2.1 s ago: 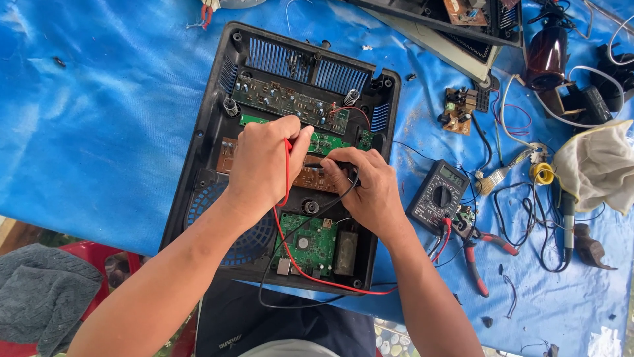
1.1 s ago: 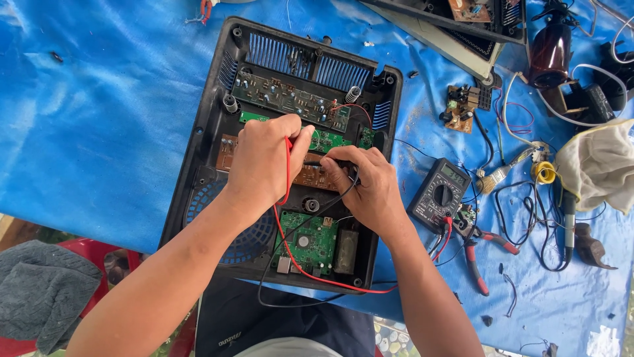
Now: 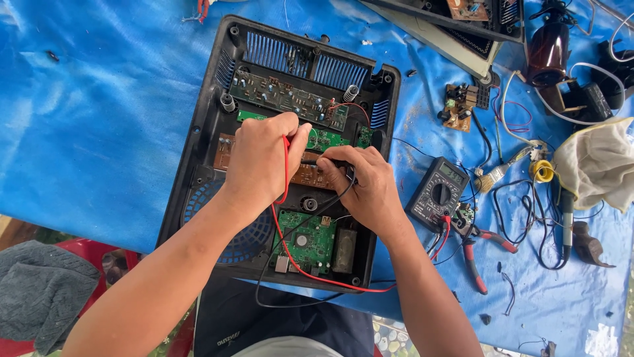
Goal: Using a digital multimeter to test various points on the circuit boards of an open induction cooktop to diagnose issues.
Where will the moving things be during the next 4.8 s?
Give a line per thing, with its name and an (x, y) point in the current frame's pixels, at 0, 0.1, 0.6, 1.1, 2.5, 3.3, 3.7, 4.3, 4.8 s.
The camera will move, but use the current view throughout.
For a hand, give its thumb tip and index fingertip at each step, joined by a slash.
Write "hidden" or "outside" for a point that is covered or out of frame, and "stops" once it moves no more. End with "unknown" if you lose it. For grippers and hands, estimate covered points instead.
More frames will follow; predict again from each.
red multimeter probe: (286, 142) (286, 141) (279, 133) (283, 138) (284, 135) (281, 133) stops
black multimeter probe: (323, 161) (322, 161) (324, 158) (324, 159) (335, 162) stops
left hand: (305, 120)/(287, 149) (306, 121)/(288, 150) (299, 110)/(282, 143) (301, 116)/(287, 147) (308, 118)/(281, 146) stops

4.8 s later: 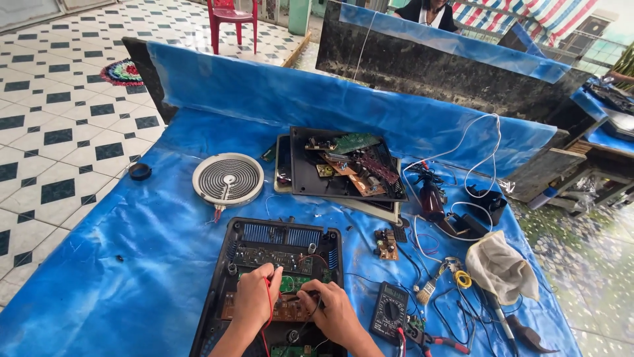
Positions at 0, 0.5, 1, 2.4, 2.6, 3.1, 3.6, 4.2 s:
red multimeter probe: (267, 282) (262, 288) (242, 298) (258, 292) (264, 297) (289, 321) (256, 347) (268, 349)
black multimeter probe: (303, 296) (307, 300) (294, 289) (292, 290) (297, 288) (293, 292) (335, 333) outside
left hand: (280, 268)/(268, 290) (278, 273)/(260, 296) (252, 279)/(246, 303) (266, 271)/(260, 294) (277, 274)/(268, 298) (301, 299)/(298, 312) (246, 335)/outside (254, 337)/outside
right hand: (301, 295)/(302, 294) (299, 301)/(302, 301) (288, 287)/(287, 290) (288, 285)/(287, 287) (289, 286)/(287, 283) (299, 309)/(291, 307) (340, 352)/(338, 334) outside

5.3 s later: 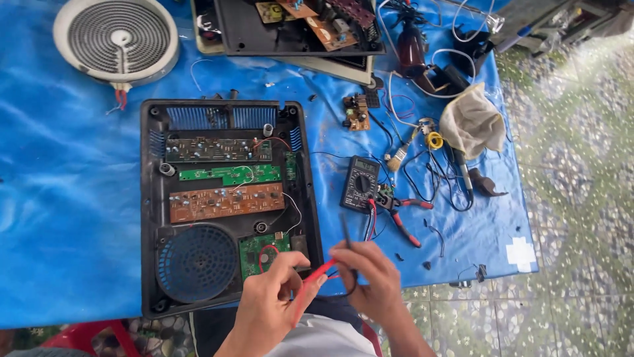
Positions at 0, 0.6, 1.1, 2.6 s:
red multimeter probe: (319, 272) (483, 229) (436, 227) (436, 227)
black multimeter probe: (348, 243) (507, 215) hidden hidden
left hand: (320, 283)/(307, 268) (316, 282)/(321, 270) (310, 290)/(309, 293) (263, 293)/(266, 295)
right hand: (339, 263)/(332, 252) (492, 223)/(489, 219) (434, 235)/(433, 189) (384, 168)/(386, 175)

